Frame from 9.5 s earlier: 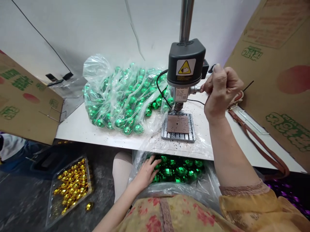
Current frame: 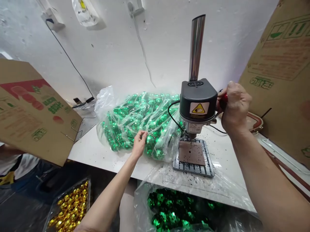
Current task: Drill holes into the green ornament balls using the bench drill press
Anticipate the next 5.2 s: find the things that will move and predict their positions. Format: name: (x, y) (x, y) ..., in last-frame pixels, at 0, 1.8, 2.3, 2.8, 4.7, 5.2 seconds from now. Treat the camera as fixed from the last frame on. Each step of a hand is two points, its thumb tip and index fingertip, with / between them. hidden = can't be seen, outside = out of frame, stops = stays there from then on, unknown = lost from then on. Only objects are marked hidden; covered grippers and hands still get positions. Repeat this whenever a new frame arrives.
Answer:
drill press lever with red knob: (222, 103) hidden hidden hidden (230, 97) (230, 97)
left hand: (146, 130)/(147, 133) (166, 151)/(171, 146) (165, 144)/(168, 139) (156, 137)/(157, 139) (147, 150)/(149, 151) (161, 138)/(157, 133)

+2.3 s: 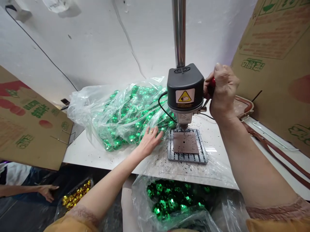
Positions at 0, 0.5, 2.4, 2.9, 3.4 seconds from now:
clear plastic bag of green balls: (127, 116) (128, 117) (124, 120) stops
left hand: (158, 137)/(162, 132) (149, 132)/(150, 133) (141, 146)/(143, 146) (154, 132)/(150, 128) (139, 133)/(141, 136)

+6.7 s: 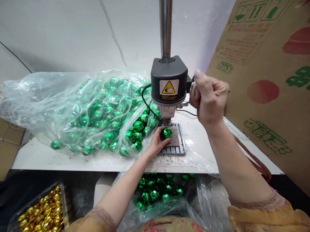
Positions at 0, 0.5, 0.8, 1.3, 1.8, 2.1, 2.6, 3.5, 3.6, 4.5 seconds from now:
drill press lever with red knob: (195, 98) (193, 108) (193, 110) (193, 111) (192, 112) (192, 111) (193, 103) (192, 104) stops
green ornament ball: (167, 133) (167, 133) (167, 133) (167, 133) (167, 134) (167, 134) (161, 175) hidden hidden hidden
green ornament ball: hidden hidden hidden hidden hidden hidden hidden (156, 136) (158, 135) (167, 133)
left hand: (171, 137)/(167, 128) (171, 138)/(167, 128) (171, 138)/(167, 128) (171, 138)/(167, 128) (171, 138)/(167, 128) (171, 138)/(167, 128) (168, 179)/(164, 163) (152, 131)/(152, 129) (157, 131)/(153, 129) (170, 138)/(165, 128)
right hand: (196, 69)/(198, 99) (197, 97)/(199, 121) (197, 102)/(198, 122) (195, 111)/(198, 127) (189, 119)/(200, 131) (192, 111)/(198, 127) (197, 81)/(196, 105) (198, 82)/(199, 107) stops

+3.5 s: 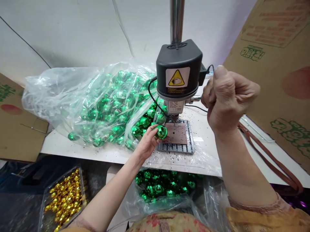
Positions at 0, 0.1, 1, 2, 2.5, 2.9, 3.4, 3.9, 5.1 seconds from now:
drill press lever with red knob: (204, 98) (204, 98) (206, 97) (204, 105) (202, 107) (203, 101) (202, 99) (202, 99) (205, 98)
green ornament ball: (161, 132) (164, 131) (174, 130) (175, 130) (175, 130) (175, 130) (159, 194) hidden hidden
green ornament ball: hidden hidden hidden hidden hidden hidden hidden (144, 128) (167, 129)
left hand: (158, 127)/(158, 125) (163, 128)/(160, 125) (177, 135)/(172, 124) (177, 135)/(173, 125) (177, 136)/(173, 124) (178, 135)/(173, 125) (160, 167)/(160, 158) (147, 134)/(149, 127) (169, 128)/(164, 123)
right hand: (216, 68)/(214, 103) (217, 67)/(214, 102) (219, 67)/(215, 102) (209, 103)/(211, 124) (204, 111)/(215, 129) (209, 93)/(212, 118) (213, 77)/(212, 107) (213, 81)/(213, 109) (215, 81)/(212, 109)

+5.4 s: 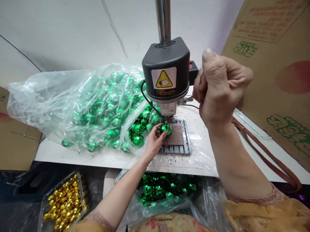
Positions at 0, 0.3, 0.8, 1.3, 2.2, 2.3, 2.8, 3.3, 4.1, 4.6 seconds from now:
drill press lever with red knob: (196, 95) (196, 95) (197, 87) (199, 87) (197, 101) (196, 102) (195, 105) (195, 106) (195, 99) (194, 100)
green ornament ball: (166, 130) (167, 129) (170, 130) (169, 130) (170, 131) (170, 131) (170, 131) (170, 131) (169, 138) hidden
left hand: (168, 130)/(163, 124) (170, 130)/(165, 123) (173, 133)/(168, 125) (172, 131)/(167, 123) (174, 133)/(169, 125) (174, 133)/(169, 125) (174, 133)/(169, 125) (174, 133)/(169, 125) (173, 141)/(168, 134) (140, 137)/(140, 132)
right hand: (205, 49)/(204, 90) (206, 45)/(203, 88) (210, 19)/(204, 73) (225, 17)/(202, 71) (204, 92)/(203, 120) (204, 95)/(204, 121) (202, 104)/(206, 126) (197, 113)/(208, 128) (204, 66)/(205, 100) (204, 71)/(207, 102)

